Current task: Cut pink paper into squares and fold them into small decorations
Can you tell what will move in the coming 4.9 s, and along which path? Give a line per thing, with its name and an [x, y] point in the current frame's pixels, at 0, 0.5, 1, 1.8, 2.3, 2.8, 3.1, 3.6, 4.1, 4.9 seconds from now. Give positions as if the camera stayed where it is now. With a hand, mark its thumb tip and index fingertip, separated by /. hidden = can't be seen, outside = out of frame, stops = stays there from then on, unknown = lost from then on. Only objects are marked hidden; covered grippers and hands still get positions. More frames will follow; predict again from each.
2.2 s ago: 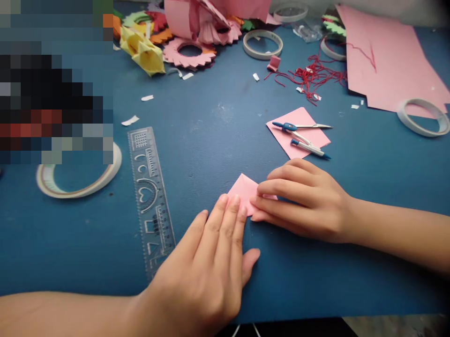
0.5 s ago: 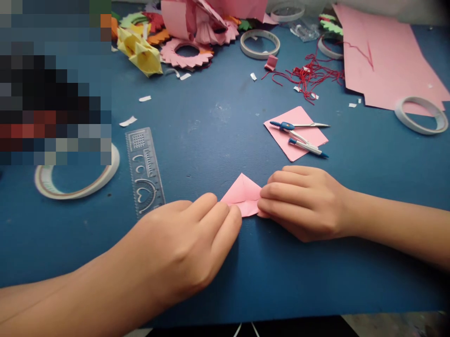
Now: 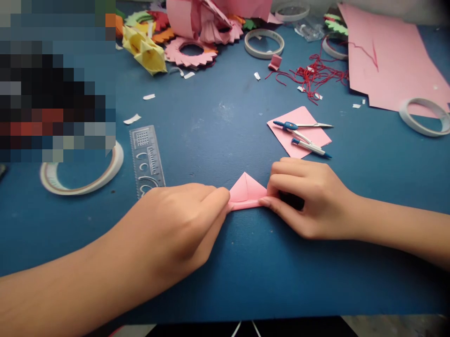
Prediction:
left hand: [220, 208]/[215, 222] [224, 200]/[216, 213] [223, 194]/[216, 207] [227, 223]/[233, 212] [227, 230]/[234, 214] [221, 233]/[226, 210] [223, 215]/[215, 225] [234, 228]/[235, 223] [242, 219]/[242, 207] [238, 240]/[236, 228]
right hand: [267, 196]/[276, 204] [265, 195]/[276, 202] [267, 195]/[276, 203] [267, 194]/[277, 203] [267, 209]/[257, 205] [260, 225]/[284, 227] [263, 214]/[288, 221] [265, 206]/[263, 204] [261, 192]/[263, 192] [279, 224]/[280, 227]

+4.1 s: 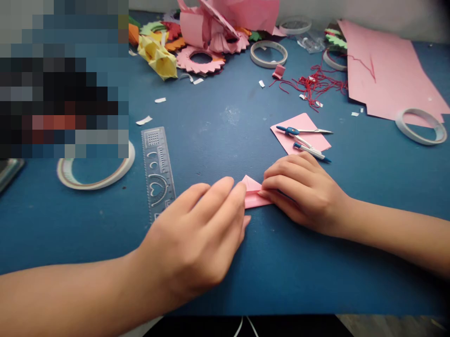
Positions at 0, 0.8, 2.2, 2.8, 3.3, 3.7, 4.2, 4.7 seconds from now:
folded pink paper piece: [253, 193] [249, 195] [272, 210] [257, 228] [265, 209] [262, 176] [255, 178] [256, 180]
left hand: [247, 217]/[246, 205] [243, 236]/[240, 226] [271, 193]/[258, 221] [273, 195]/[253, 230] [270, 181]/[258, 199] [249, 176]/[242, 192] [238, 185]/[239, 177] [236, 191]/[239, 181]
right hand: [265, 192]/[266, 192] [281, 222]/[282, 226] [289, 202]/[289, 213] [267, 211]/[278, 223] [270, 198]/[276, 206] [276, 177]/[284, 188] [272, 177]/[280, 181] [269, 196]/[270, 184]

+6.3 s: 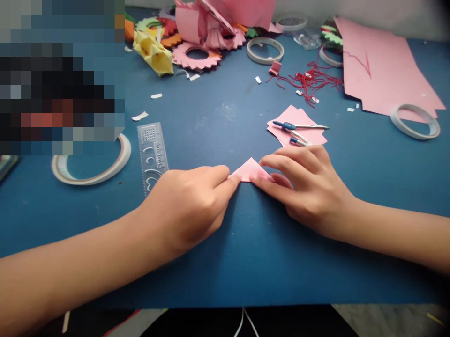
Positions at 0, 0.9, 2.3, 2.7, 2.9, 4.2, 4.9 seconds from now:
folded pink paper piece: [250, 171] [259, 190] [265, 193] [261, 186] [264, 185] [259, 169] [267, 188]
left hand: [227, 187]/[233, 184] [245, 187]/[248, 197] [245, 197]/[269, 204] [256, 195]/[261, 200] [252, 194]/[252, 213] [252, 176]/[251, 197] [263, 195]/[259, 211]
right hand: [273, 182]/[258, 181] [267, 184]/[271, 191] [260, 203]/[266, 189] [267, 194]/[284, 204] [266, 194]/[283, 205] [307, 152]/[295, 201] [267, 204]/[286, 202]

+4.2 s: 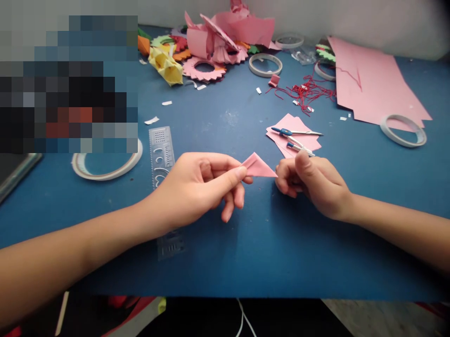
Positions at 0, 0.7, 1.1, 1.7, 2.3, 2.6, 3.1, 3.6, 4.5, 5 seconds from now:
folded pink paper piece: [257, 168] [265, 185] [266, 198] [267, 208] [274, 223] [273, 222] [274, 214] [267, 210] [227, 130] [229, 131]
left hand: [251, 174]/[250, 192] [261, 191]/[256, 206] [258, 205]/[253, 228] [260, 212]/[260, 231] [256, 222]/[248, 238] [259, 222]/[246, 243] [257, 219]/[238, 239] [258, 212]/[246, 228] [222, 146]/[222, 121] [227, 149]/[230, 129]
right hand: [297, 153]/[289, 197] [264, 198]/[281, 198] [264, 205]/[296, 213] [264, 217]/[301, 221] [267, 229]/[291, 234] [267, 224]/[287, 232] [268, 217]/[286, 224] [271, 214]/[286, 223] [291, 151]/[301, 152] [299, 157]/[304, 157]

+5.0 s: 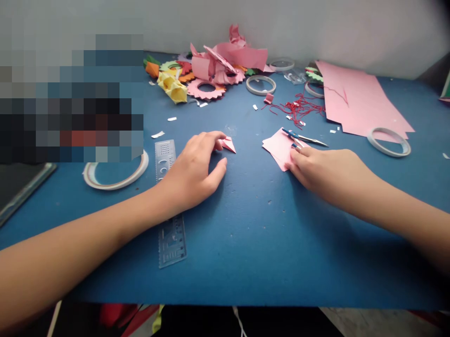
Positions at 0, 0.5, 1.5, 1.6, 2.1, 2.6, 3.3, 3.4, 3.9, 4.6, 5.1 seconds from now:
pink paper square: [281, 150] [281, 149] [278, 145] [275, 146] [245, 205] [250, 204] stops
left hand: [226, 160]/[229, 142] [211, 176]/[236, 154] [222, 170]/[202, 169] [224, 170]/[203, 168] [229, 181]/[226, 172] [221, 195]/[227, 180] [249, 177]/[263, 184] [249, 194]/[279, 181] [250, 222]/[257, 225] [253, 224]/[252, 226] [252, 224]/[252, 224]
right hand: [293, 167]/[298, 167] [295, 166]/[299, 168] [299, 159]/[297, 168] [297, 164]/[296, 173] [276, 224]/[273, 222] [272, 220]/[282, 215] [268, 201]/[258, 198] [272, 196]/[256, 169] [294, 229]/[270, 225] [293, 221]/[289, 241] [285, 216]/[277, 227]

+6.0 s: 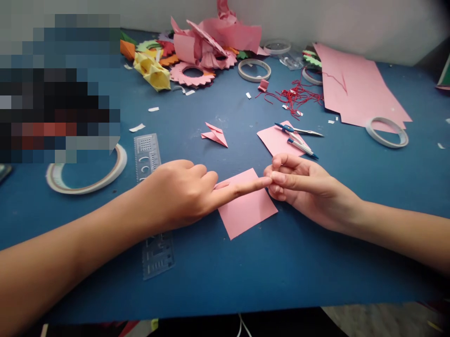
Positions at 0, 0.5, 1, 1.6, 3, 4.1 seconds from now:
left hand: [215, 182]/[263, 181] [218, 183]/[262, 179] [219, 190]/[259, 179] [223, 190]/[255, 189] [225, 198]/[246, 193] [216, 186]/[264, 188]
right hand: [272, 178]/[277, 168] [268, 181]/[274, 174] [268, 187]/[274, 177] [262, 195]/[268, 184] [262, 199]/[269, 190] [282, 187]/[301, 184]

